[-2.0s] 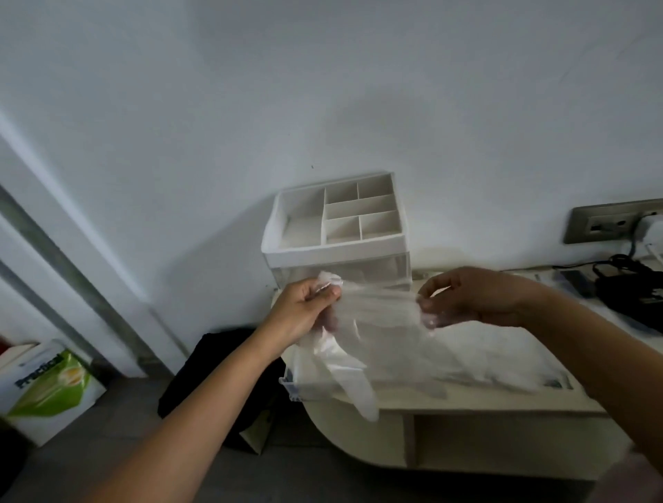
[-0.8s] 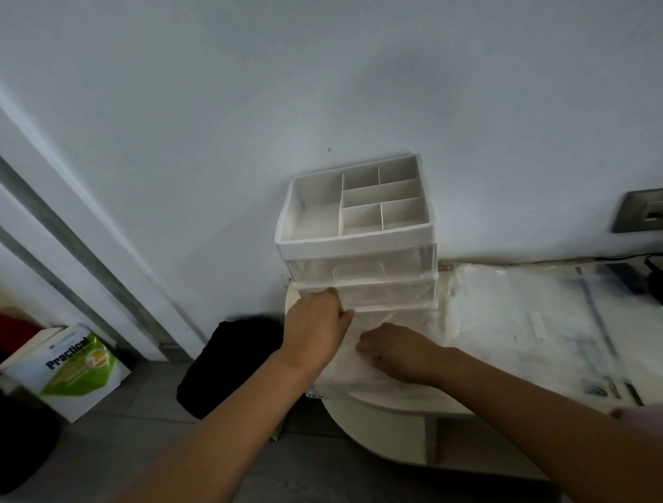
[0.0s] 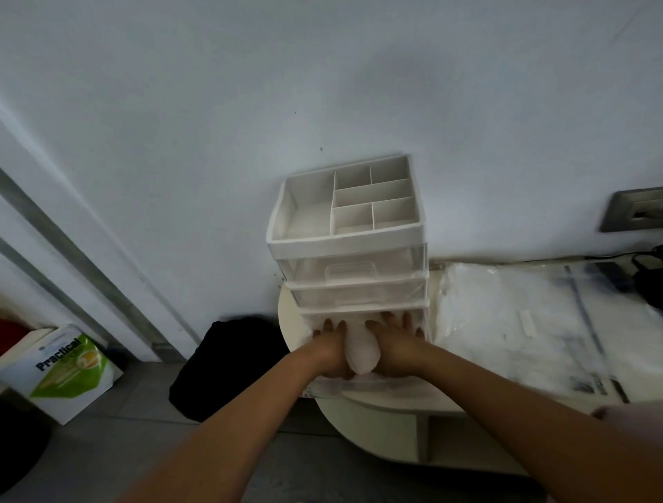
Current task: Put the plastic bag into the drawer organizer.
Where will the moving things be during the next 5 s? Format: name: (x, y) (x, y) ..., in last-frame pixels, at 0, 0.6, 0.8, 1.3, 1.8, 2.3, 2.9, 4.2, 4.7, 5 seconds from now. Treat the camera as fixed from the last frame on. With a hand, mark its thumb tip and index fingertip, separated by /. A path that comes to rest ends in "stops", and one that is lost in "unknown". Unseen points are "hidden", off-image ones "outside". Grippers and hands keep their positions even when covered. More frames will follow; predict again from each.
clear plastic glove: hidden hidden hidden outside outside outside outside (342, 356) (343, 352) (358, 354)
left hand: (359, 360)/(336, 322) (374, 322)/(360, 337) (446, 321)/(428, 332) (577, 381)/(539, 327) (580, 293)/(568, 285) (624, 301)/(626, 323) (568, 279)/(575, 274) (322, 324)/(324, 333) (332, 311)/(319, 306) (359, 371)/(345, 326)
right hand: (364, 364)/(366, 315) (539, 300)/(545, 304) (602, 337)/(620, 323) (650, 354)/(636, 350) outside outside (624, 269)/(600, 256) (340, 336)/(327, 328) (355, 372)/(347, 327) (362, 367)/(343, 323)

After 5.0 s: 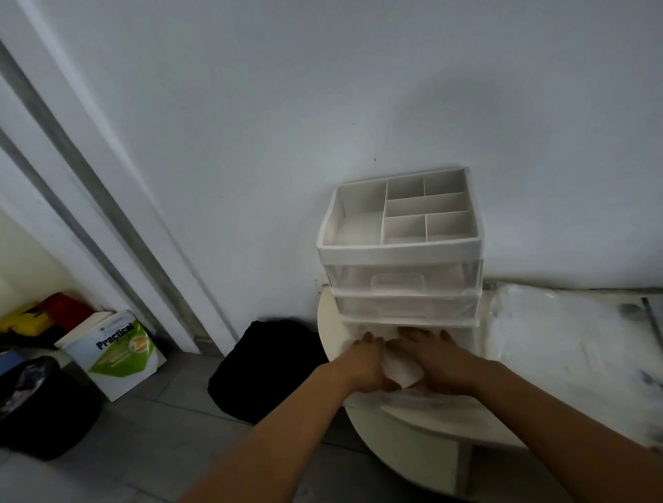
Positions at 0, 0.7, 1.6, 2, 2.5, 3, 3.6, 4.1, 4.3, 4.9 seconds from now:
clear plastic glove: (401, 368) (407, 365) (437, 379) (437, 379) (437, 379) (437, 379) (437, 379) (437, 379) (437, 379) hidden
clear plastic glove: hidden hidden outside outside outside outside outside (613, 352) (587, 368) (431, 347)
left hand: (398, 387)/(385, 339) (397, 391)/(387, 333) (476, 336)/(469, 336) (649, 390)/(622, 347) (658, 421)/(618, 364) outside/(639, 367) (642, 312)/outside (552, 304)/(567, 306) (513, 288)/(534, 293) (382, 335)/(374, 341)
right hand: (402, 383)/(383, 335) (428, 384)/(428, 352) outside outside outside outside outside (625, 384)/(591, 281) (608, 386)/(518, 320) (483, 307)/(499, 322)

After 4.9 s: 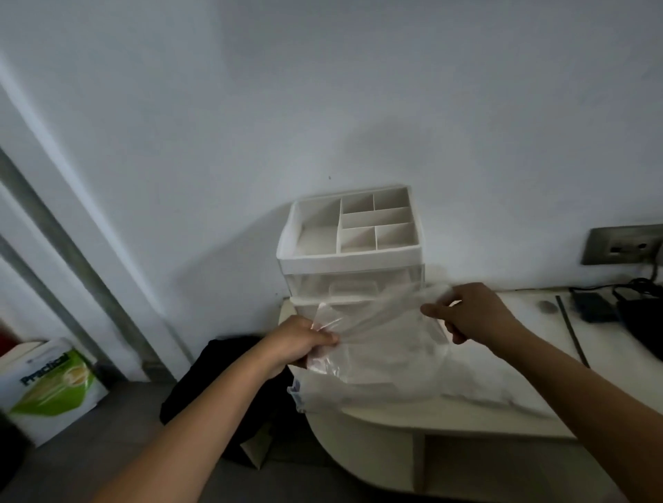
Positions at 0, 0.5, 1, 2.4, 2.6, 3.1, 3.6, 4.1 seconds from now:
clear plastic glove: (381, 342) (354, 357) (346, 364) (367, 372) stops
left hand: (339, 340)/(332, 345) (335, 347)/(328, 356) (317, 333)/(306, 336) (356, 387)/(337, 338) (349, 377)/(337, 340) (491, 339)/(476, 341) (568, 390)/(515, 342) (561, 377)/(504, 333)
right hand: (426, 307)/(439, 319) (366, 351)/(338, 344) (356, 365)/(344, 335) (371, 347)/(374, 350) (435, 317)/(446, 334) (603, 362)/(593, 360) (585, 381)/(581, 353) (571, 386)/(551, 369)

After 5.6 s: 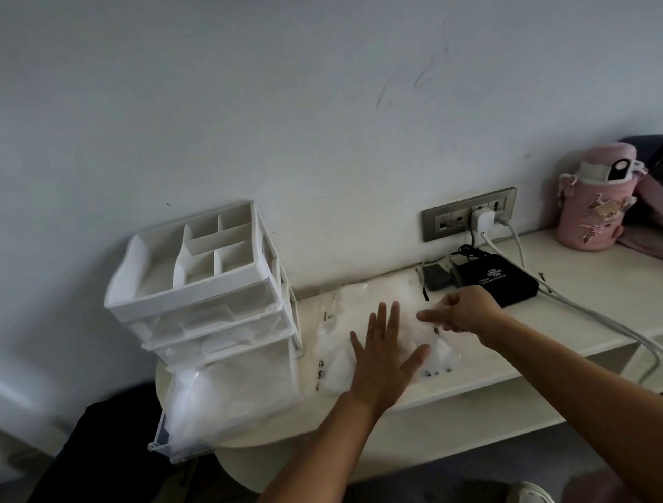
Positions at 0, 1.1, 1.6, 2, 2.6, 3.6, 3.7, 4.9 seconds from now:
clear plastic glove: (420, 327) (479, 313) (484, 318) (489, 251) (386, 347) (200, 386) (198, 397) (221, 394)
left hand: (428, 346)/(398, 303) (467, 346)/(462, 311) (451, 349)/(432, 320) (449, 349)/(432, 320) (335, 271)/(379, 294) (211, 354)/(207, 376) (204, 360)/(200, 381) (233, 423)/(218, 381)
right hand: (421, 318)/(434, 320) (461, 260)/(476, 306) (488, 313)/(503, 309) (492, 221)/(488, 230) (383, 296)/(393, 294) (234, 367)/(205, 369) (237, 381)/(206, 377) (247, 418)/(246, 355)

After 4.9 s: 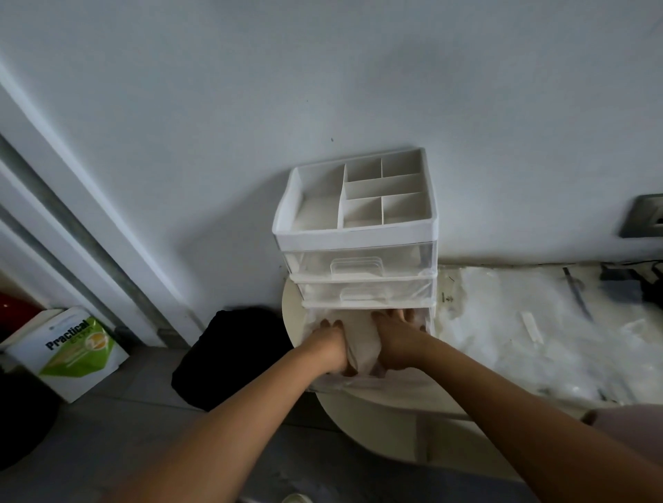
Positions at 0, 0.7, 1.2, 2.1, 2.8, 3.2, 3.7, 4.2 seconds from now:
clear plastic glove: (362, 344) (384, 349) stops
clear plastic glove: hidden hidden (619, 345) outside outside outside (659, 325) (570, 331)
left hand: (353, 371)/(339, 327) (356, 342)/(347, 334) (569, 335)/(540, 321) (578, 356)/(542, 323) (635, 277)/(639, 305) (574, 278)/(568, 291) (557, 319)/(540, 305) (484, 315)/(459, 310)
right hand: (372, 372)/(373, 311) (495, 289)/(498, 299) (611, 358)/(623, 334) outside outside (651, 237)/(619, 266) (628, 265)/(625, 269) (605, 278)/(616, 288)

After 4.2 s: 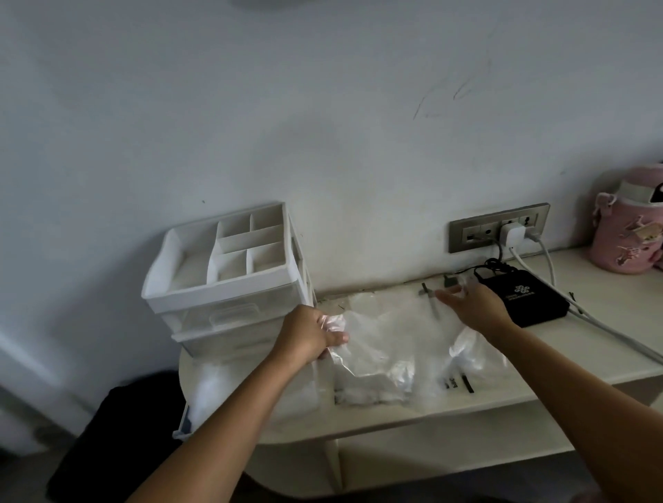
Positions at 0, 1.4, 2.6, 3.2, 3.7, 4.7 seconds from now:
clear plastic glove: (392, 340) (210, 386) (239, 396) stops
clear plastic glove: hidden (426, 345) (426, 345) (426, 345) (460, 354) (463, 329)
left hand: (349, 338)/(325, 339) (218, 367)/(212, 383) (255, 411)/(238, 368) (250, 355)/(229, 377) (415, 355)/(401, 329) (406, 308)/(407, 306)
right hand: (434, 289)/(447, 295) (242, 382)/(219, 379) (267, 366)/(282, 348) (431, 311)/(431, 306) (473, 326)/(471, 334) (454, 281)/(457, 275)

